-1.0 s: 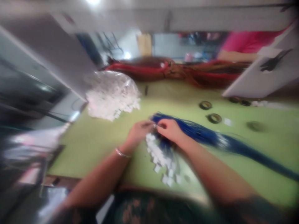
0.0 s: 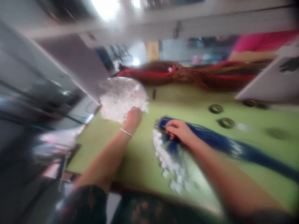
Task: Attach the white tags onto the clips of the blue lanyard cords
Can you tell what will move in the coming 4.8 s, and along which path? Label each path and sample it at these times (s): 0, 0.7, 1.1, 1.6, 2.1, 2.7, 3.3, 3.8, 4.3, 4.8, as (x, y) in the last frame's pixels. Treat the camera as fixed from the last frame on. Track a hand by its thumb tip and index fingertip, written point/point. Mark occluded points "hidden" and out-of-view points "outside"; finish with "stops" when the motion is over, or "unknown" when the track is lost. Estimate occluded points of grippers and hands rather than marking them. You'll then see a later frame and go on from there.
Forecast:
small white tag: hidden hidden hidden hidden hidden hidden (139, 114) (162, 125) (162, 127) (164, 129)
left hand: (140, 112)/(140, 112) (159, 122)/(158, 123) (161, 125)/(160, 127) (162, 126)/(160, 128) (162, 126)/(160, 128) (150, 125)/(151, 126) (140, 117)/(141, 116) (164, 124)/(164, 123) (163, 125)/(161, 126) (164, 130)/(163, 128)

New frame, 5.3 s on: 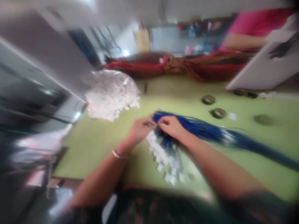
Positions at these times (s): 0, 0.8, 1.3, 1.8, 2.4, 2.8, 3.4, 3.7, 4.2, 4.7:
left hand: (156, 127)/(156, 126) (149, 119)/(154, 119) (149, 117)/(155, 116) (151, 117)/(157, 115) (157, 124)/(159, 122) (158, 128)/(162, 121) (156, 122)/(159, 118) (154, 122)/(153, 115) (154, 110)/(159, 108) (138, 105)/(136, 105)
right hand: (161, 125)/(158, 127) (159, 126)/(159, 125) (155, 130)/(158, 125) (156, 131)/(157, 126) (161, 116)/(160, 118) (162, 115)/(160, 112) (160, 118)/(158, 118) (156, 127)/(154, 119) (160, 121)/(159, 121) (160, 120)/(161, 122)

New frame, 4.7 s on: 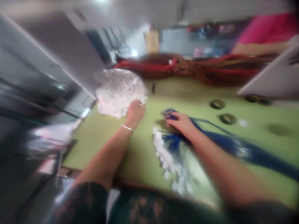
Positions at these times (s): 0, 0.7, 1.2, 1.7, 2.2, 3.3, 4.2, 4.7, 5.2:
small white tag: hidden (157, 117) (160, 121) (161, 122) (160, 124) hidden hidden hidden hidden
left hand: (145, 104)/(143, 104) (157, 117)/(157, 113) (160, 120)/(161, 118) (161, 122)/(162, 120) (161, 125)/(160, 123) unknown

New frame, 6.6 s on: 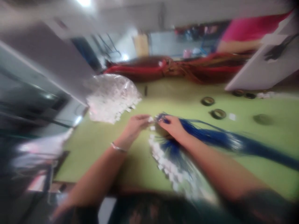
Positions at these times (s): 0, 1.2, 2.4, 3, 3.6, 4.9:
small white tag: (151, 119) (156, 125) (159, 126) (150, 127) (150, 133) hidden
left hand: (150, 118)/(150, 117) (156, 124)/(156, 125) (163, 127)/(162, 128) (149, 122)/(151, 124) (131, 115)/(135, 113) (155, 123)/(155, 126)
right hand: (159, 122)/(159, 123) (160, 127)/(160, 128) (165, 114)/(164, 116) (158, 125)/(158, 126) (159, 122)/(159, 123) (158, 127)/(159, 128)

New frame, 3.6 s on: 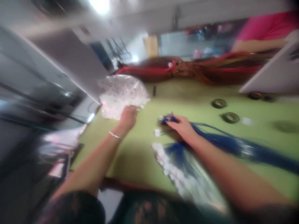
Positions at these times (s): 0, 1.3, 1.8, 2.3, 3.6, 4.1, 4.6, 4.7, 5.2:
handful of white tags: hidden hidden hidden hidden (123, 104) (124, 105) (138, 116) (140, 117) (135, 115)
left hand: (140, 113)/(143, 112) (163, 122)/(162, 126) (163, 122)/(161, 127) (163, 124)/(161, 128) (141, 118)/(144, 121) (129, 101)/(123, 102) (135, 108)/(134, 105) (141, 111)/(142, 109) (149, 113)/(151, 112)
right hand: (167, 122)/(167, 123) (166, 127)/(166, 128) (167, 127)/(166, 128) (167, 129)/(166, 129) (166, 125)/(167, 127) (167, 126)/(169, 130) (167, 127)/(168, 127) (167, 126)/(168, 126) (167, 124)/(169, 125)

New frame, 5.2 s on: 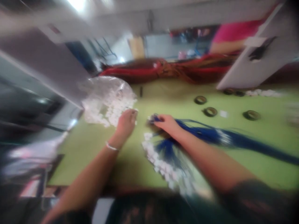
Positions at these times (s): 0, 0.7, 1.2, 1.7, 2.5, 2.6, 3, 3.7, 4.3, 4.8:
small white tag: hidden (149, 124) (150, 126) (159, 140) hidden hidden hidden hidden hidden hidden
small white tag: hidden hidden hidden hidden hidden hidden hidden hidden (131, 127) (137, 126)
left hand: (135, 113)/(138, 113) (150, 123)/(149, 127) (150, 125)/(149, 128) (159, 140)/(158, 142) (145, 124)/(144, 123) (149, 127)/(149, 126) (147, 124)/(148, 125) (150, 126)/(149, 126) (159, 140)/(160, 141) (136, 125)/(137, 128)

